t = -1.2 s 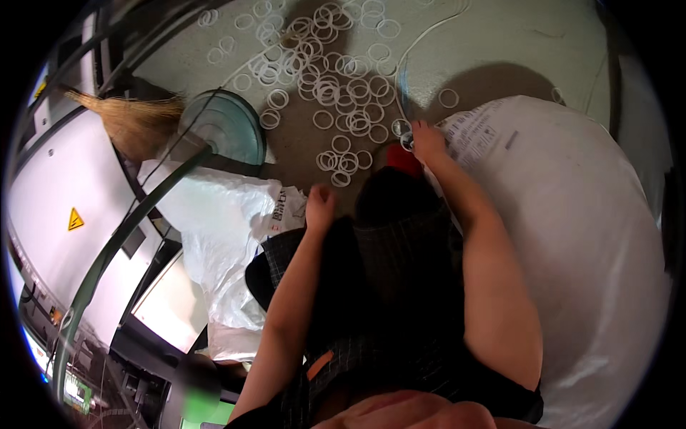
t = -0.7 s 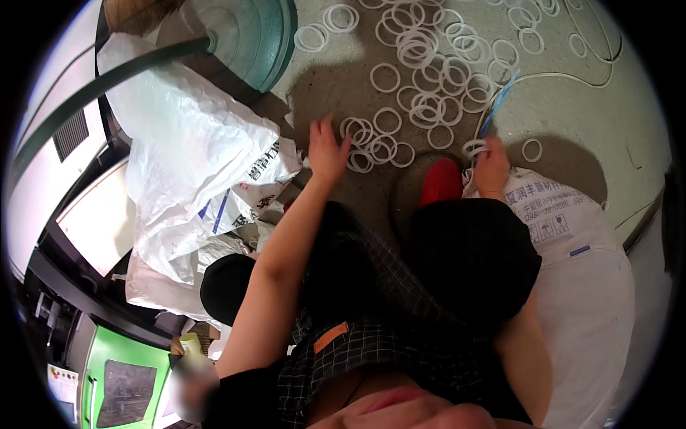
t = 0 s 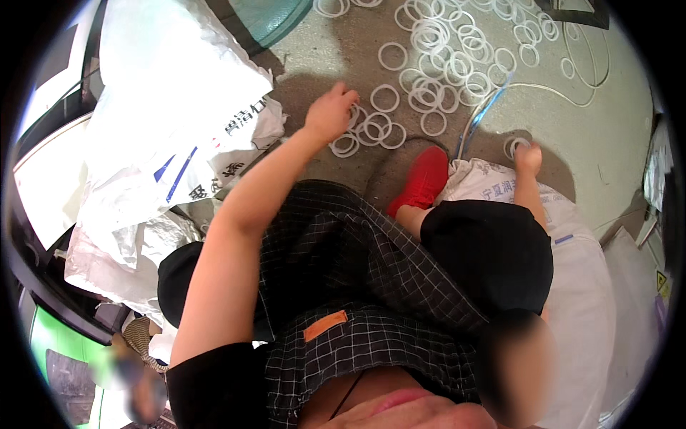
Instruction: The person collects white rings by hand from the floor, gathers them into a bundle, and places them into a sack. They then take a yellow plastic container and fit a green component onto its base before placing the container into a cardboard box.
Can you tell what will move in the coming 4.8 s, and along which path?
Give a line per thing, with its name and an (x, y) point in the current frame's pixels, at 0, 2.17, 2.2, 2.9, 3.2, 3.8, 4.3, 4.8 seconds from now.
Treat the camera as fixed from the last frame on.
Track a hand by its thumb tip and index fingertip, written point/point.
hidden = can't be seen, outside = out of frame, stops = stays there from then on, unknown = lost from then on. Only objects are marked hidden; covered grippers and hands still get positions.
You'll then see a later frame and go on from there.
bunch of white rings: (516, 148) (455, 101) (450, 104) (437, 104) (462, 69) (445, 72) (441, 78) (457, 59)
bunch of white rings: (354, 124) (374, 114) (382, 111) (392, 65) (424, 99) (408, 92) (431, 43) (425, 44)
left hand: (347, 110)/(354, 102) (368, 107)/(370, 98) (371, 103)/(373, 94) (377, 55)/(374, 40) (411, 90)/(412, 75) (396, 84)/(397, 77) (411, 32)/(418, 22) (410, 35)/(410, 23)
right hand: (524, 144)/(528, 145) (460, 96)/(463, 88) (454, 97)/(458, 89) (444, 97)/(445, 87) (467, 64)/(472, 54) (455, 65)/(459, 54) (451, 70)/(449, 59) (472, 53)/(468, 42)

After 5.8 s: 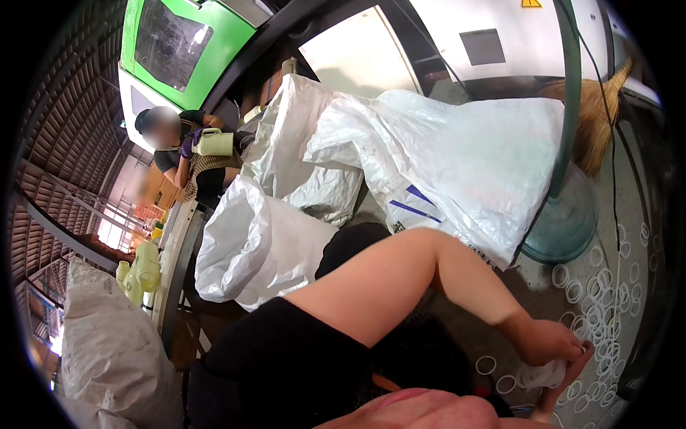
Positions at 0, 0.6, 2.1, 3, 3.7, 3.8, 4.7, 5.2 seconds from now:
bunch of white rings: (560, 352) (586, 271) (295, 192) hidden hidden hidden hidden hidden
bunch of white rings: (542, 373) (574, 271) (295, 192) hidden hidden hidden hidden hidden
bunch of white rings: hidden hidden hidden hidden (513, 376) (529, 369) (552, 355) (563, 354)
bunch of white rings: hidden hidden hidden hidden (485, 360) (482, 364) (551, 277) (558, 284)
left hand: (547, 365)/(562, 362) (583, 258)/(594, 236) (298, 201)/(326, 157) (233, 197)/(231, 193) (487, 358)/(498, 350) (482, 368)/(493, 363) (555, 269)/(560, 268) (561, 274)/(566, 273)
right hand: (575, 346)/(584, 339) (589, 260)/(598, 246) (465, 307)/(481, 237) (549, 277)/(552, 257) (519, 376)/(524, 376) (536, 369)/(541, 370) (553, 359)/(566, 353) (570, 356)/(578, 349)

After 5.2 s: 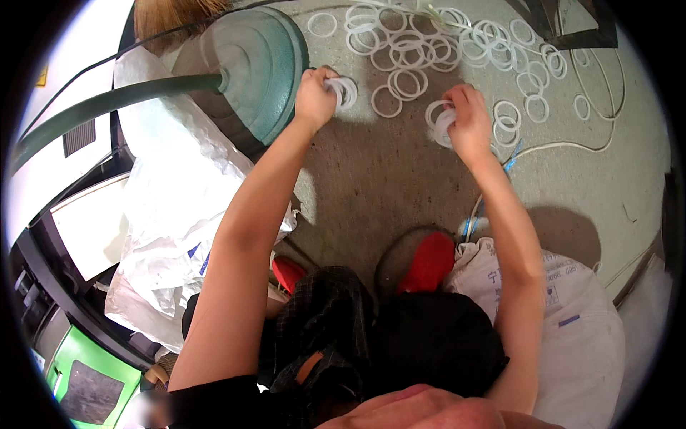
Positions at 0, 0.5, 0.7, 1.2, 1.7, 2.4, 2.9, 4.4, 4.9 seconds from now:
bunch of white rings: (442, 121) (412, 103) (417, 108) (427, 103) (405, 107) (411, 118) (378, 194) (149, 343) (126, 332)
bunch of white rings: (342, 93) (362, 53) (355, 76) (359, 38) (348, 46) (360, 207) (348, 254) (157, 343) (126, 332)
left hand: (330, 86)/(333, 78) (356, 58)/(354, 32) (347, 74)/(349, 49) (350, 36)/(356, 14) (332, 37)/(337, 26) (372, 198)/(368, 171) (328, 222)/(328, 174) (144, 338)/(118, 325) (120, 331)/(108, 327)
right hand: (452, 110)/(447, 96) (424, 84)/(413, 67) (430, 98)/(420, 81) (432, 90)/(433, 73) (418, 95)/(412, 85) (401, 113)/(414, 97) (364, 187)/(343, 160) (117, 372)/(98, 315) (178, 389)/(106, 362)

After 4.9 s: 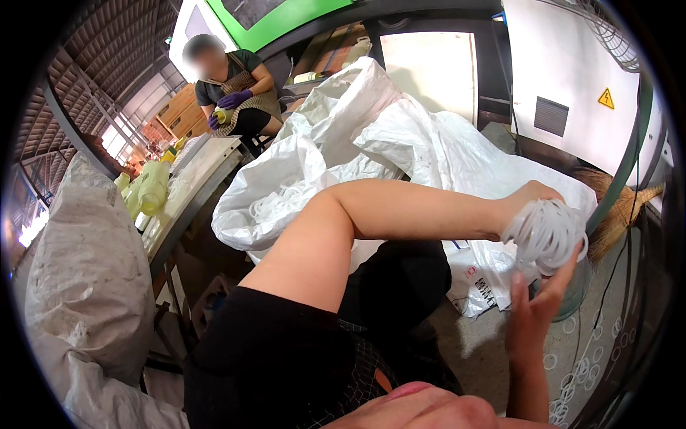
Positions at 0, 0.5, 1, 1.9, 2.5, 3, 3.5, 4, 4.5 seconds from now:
bunch of white rings: (547, 234) (428, 151) hidden hidden hidden hidden hidden hidden hidden
bunch of white rings: (547, 234) (428, 151) hidden hidden hidden hidden hidden hidden hidden
white power cable: hidden hidden hidden (565, 376) (543, 405) (510, 385) (494, 373) (534, 410) (534, 410)
pale plastic scrap: hidden hidden hidden hidden (551, 402) (526, 388) (528, 382) (530, 374) (520, 287)
left hand: (555, 236)/(561, 226) (424, 147)/(450, 160) (303, 148)/(303, 143) (296, 127)/(292, 125) (386, 126)/(380, 119) (511, 370)/(538, 364) (504, 378)/(512, 380) (518, 374)/(532, 374) (514, 287)/(521, 284)
right hand: (520, 276)/(574, 236) (482, 289)/(520, 238) (563, 320)/(568, 309) (567, 378)/(571, 377) (557, 417)/(555, 407) (538, 400)/(529, 393) (515, 378)/(509, 381) (568, 416)/(575, 404) (538, 358)/(549, 338)

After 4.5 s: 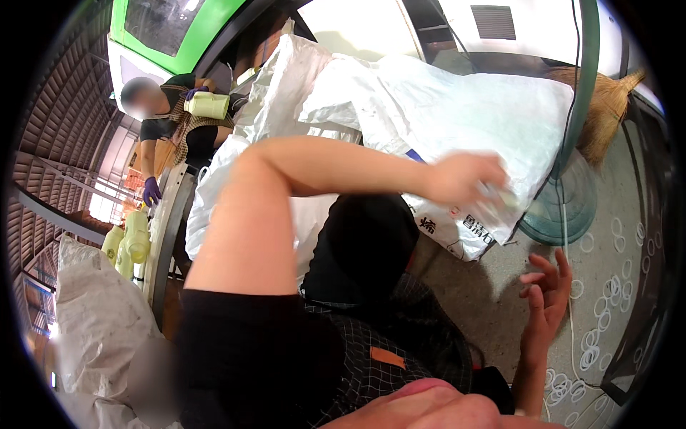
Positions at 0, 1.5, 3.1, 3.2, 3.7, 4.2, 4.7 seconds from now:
bunch of white rings: hidden (529, 380) (549, 390) (548, 389) (558, 398) (566, 384) (545, 397)
bunch of white rings: hidden (542, 299) (571, 283) (574, 288) (577, 287) (596, 314) (581, 331)
left hand: (490, 202)/(497, 196) (540, 293)/(552, 284) (577, 277)/(580, 274) (580, 281)/(584, 279) (582, 281)/(586, 281) (599, 308)/(604, 305) (587, 321)/(592, 322)
right hand: (541, 280)/(550, 252) (521, 380)/(527, 382) (554, 391)/(560, 391) (553, 389)/(559, 390) (566, 398)/(568, 400) (572, 389)/(576, 388) (551, 394)/(555, 396)

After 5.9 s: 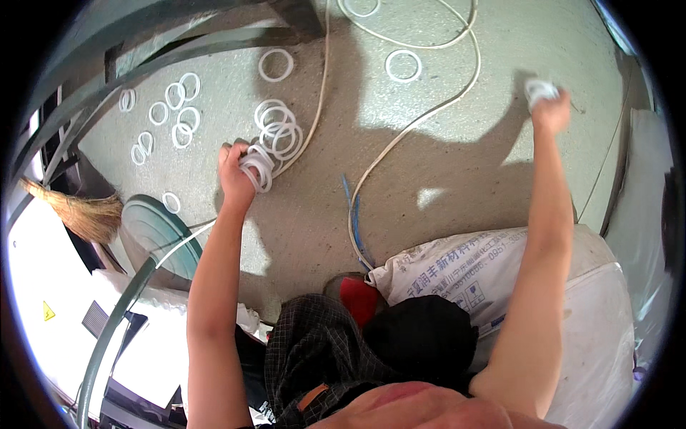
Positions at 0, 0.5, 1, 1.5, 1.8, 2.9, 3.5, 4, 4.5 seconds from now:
bunch of white rings: (540, 92) (463, 67) (402, 73) (422, 8) (392, 4) (344, 85) (311, 141) (317, 137) (241, 249)
bunch of white rings: (257, 168) (268, 169) (254, 159) (303, 125) (292, 139) (276, 144) (208, 135) (234, 211) (252, 294)
left hand: (256, 159)/(252, 147) (266, 160)/(260, 151) (256, 147)/(255, 137) (286, 122)/(275, 95) (290, 132)/(276, 119) (273, 135)/(278, 121) (200, 133)/(197, 120) (234, 206)/(225, 198) (252, 286)/(230, 281)
right hand: (551, 99)/(559, 96) (481, 64)/(479, 50) (413, 64)/(415, 50) (412, 1)/outside (396, 1)/outside (333, 71)/(335, 51) (316, 120)/(306, 109) (322, 122)/(317, 111) (241, 263)/(242, 244)

